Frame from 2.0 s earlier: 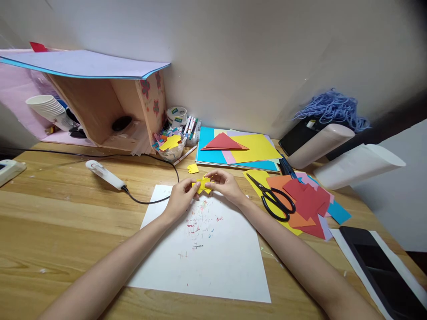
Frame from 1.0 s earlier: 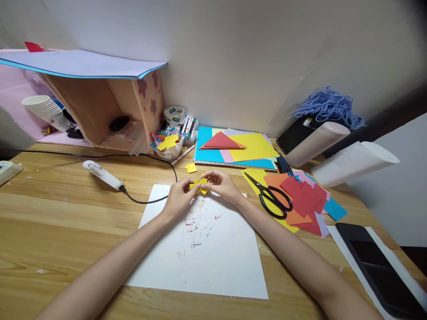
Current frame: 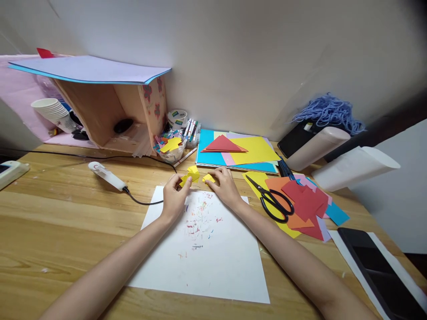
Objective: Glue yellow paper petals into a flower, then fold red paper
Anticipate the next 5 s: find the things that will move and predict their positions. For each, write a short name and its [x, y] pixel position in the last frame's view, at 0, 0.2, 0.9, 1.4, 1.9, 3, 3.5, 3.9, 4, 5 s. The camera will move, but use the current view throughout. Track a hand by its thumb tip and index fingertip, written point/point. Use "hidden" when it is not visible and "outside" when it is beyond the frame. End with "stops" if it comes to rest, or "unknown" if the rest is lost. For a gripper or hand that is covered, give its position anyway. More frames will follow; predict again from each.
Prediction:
yellow paper flower: [189, 179] [190, 178] [190, 177] [191, 177] [196, 180] stops
folded yellow paper petal: [208, 179] [209, 179] [208, 181] [208, 179] [205, 183] [205, 188] [207, 184] stops
left hand: [191, 179]/[190, 181] [192, 180]/[190, 182] [191, 179]/[189, 179] [192, 179]/[191, 179] [197, 182]/[194, 184] stops

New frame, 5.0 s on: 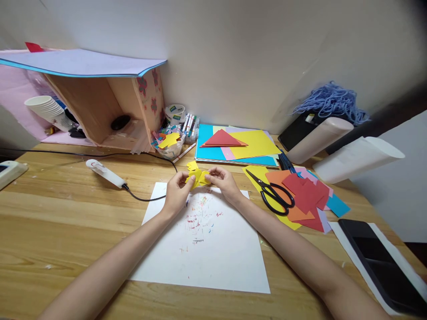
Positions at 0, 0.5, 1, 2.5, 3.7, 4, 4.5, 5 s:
yellow paper flower: [197, 178] [198, 178] [197, 178] [109, 218] stops
white hot glue gun: [105, 172] [105, 172] [105, 172] [99, 175] [130, 200] [127, 203] [122, 207] [124, 206]
left hand: [195, 178]/[194, 179] [196, 178]/[194, 180] [194, 178]/[192, 181] [108, 224]/[109, 227] [104, 225]/[110, 228] [104, 226]/[107, 225] stops
right hand: [206, 177]/[209, 175] [205, 179]/[209, 176] [205, 178]/[209, 176] [115, 185]/[117, 184] [142, 208]/[146, 208] [140, 208]/[146, 213] [135, 212]/[142, 220] [137, 210]/[141, 219]

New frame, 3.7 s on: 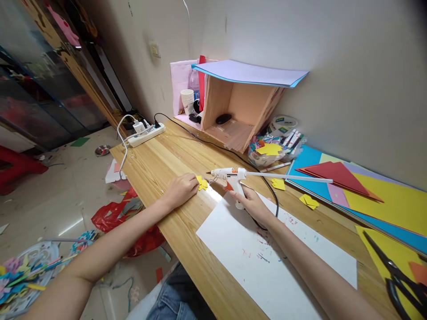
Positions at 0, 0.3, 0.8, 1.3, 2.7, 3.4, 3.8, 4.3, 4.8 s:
white hot glue gun: [231, 179] [230, 180] [224, 181] [225, 181] [223, 180] [229, 177] [234, 168] [212, 154] [214, 156]
left hand: [198, 184]/[197, 189] [197, 185]/[198, 185] [197, 185]/[198, 185] [196, 185]/[198, 185] [196, 184]/[198, 185] [198, 183]/[198, 184] [200, 183]/[197, 184] [199, 183]/[197, 182] [199, 185]/[196, 177]
right hand: [231, 190]/[228, 191] [231, 189]/[229, 196] [226, 190]/[223, 198] [227, 189]/[223, 198] [225, 188]/[229, 200] [232, 184]/[226, 193] [235, 175]/[230, 186] [212, 161]/[213, 163] [226, 177]/[227, 166]

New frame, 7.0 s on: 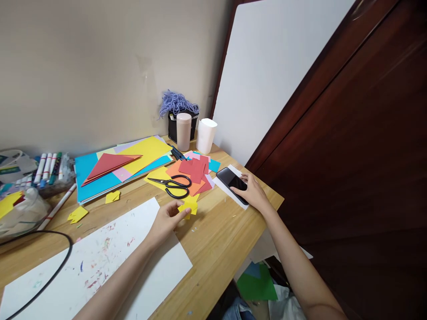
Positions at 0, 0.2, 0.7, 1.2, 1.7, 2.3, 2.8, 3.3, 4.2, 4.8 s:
right hand: [232, 189]/[241, 177] [230, 189]/[239, 177] [257, 194]/[253, 191] [256, 194]/[252, 193] [256, 194]/[253, 193] [257, 194]/[253, 193] [257, 194]/[253, 193] [257, 194]/[252, 193] [252, 198]/[245, 196] [253, 197]/[247, 195]

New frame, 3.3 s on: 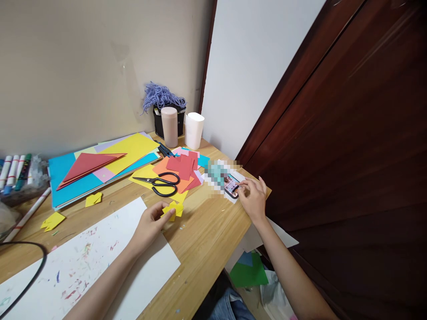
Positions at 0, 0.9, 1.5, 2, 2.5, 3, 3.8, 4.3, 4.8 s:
yellow paper flower: [173, 210] [173, 210] [173, 209] [169, 207] [100, 234] outside outside outside outside
folded yellow paper petal: [53, 221] [53, 221] [53, 221] [53, 221] [53, 221] [53, 221] [53, 221] [61, 229] [56, 232]
left hand: [174, 212]/[173, 214] [175, 212]/[174, 214] [174, 211]/[173, 214] [169, 208]/[168, 209] [100, 235]/[110, 232] outside unknown
right hand: [244, 188]/[240, 186] [239, 192]/[233, 190] [241, 191]/[235, 189] [244, 184]/[239, 178] [110, 228]/[116, 227] outside/[25, 312] outside [33, 249]/[34, 250] [47, 242]/[53, 237]

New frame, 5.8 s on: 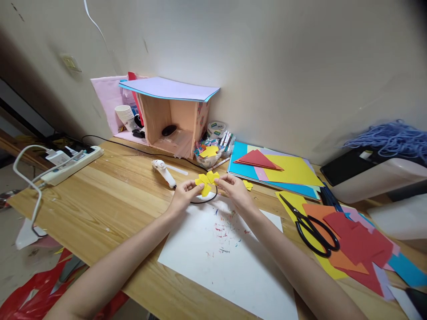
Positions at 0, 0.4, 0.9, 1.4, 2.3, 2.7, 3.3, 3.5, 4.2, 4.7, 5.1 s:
yellow paper flower: [206, 183] [206, 184] [206, 183] [207, 184] [192, 197] [146, 205] stops
white hot glue gun: [164, 172] [164, 172] [164, 172] [164, 172] [164, 172] [164, 172] [164, 173] [173, 176] [174, 194] [169, 197] [166, 198]
left hand: [205, 185]/[204, 184] [207, 186]/[205, 187] [206, 186]/[205, 188] [207, 187]/[205, 188] [191, 199]/[190, 198] [139, 213]/[143, 214] [144, 215]/[146, 219] [145, 215]/[145, 220] [143, 215]/[145, 215] stops
right hand: [215, 179]/[217, 182] [214, 180]/[215, 184] [214, 181]/[214, 184] [213, 181]/[215, 184] [200, 198]/[203, 194] [188, 202]/[188, 199] [164, 185]/[164, 182] [171, 191]/[169, 187] [176, 207]/[180, 211] [171, 211]/[177, 216] [168, 211]/[177, 218]

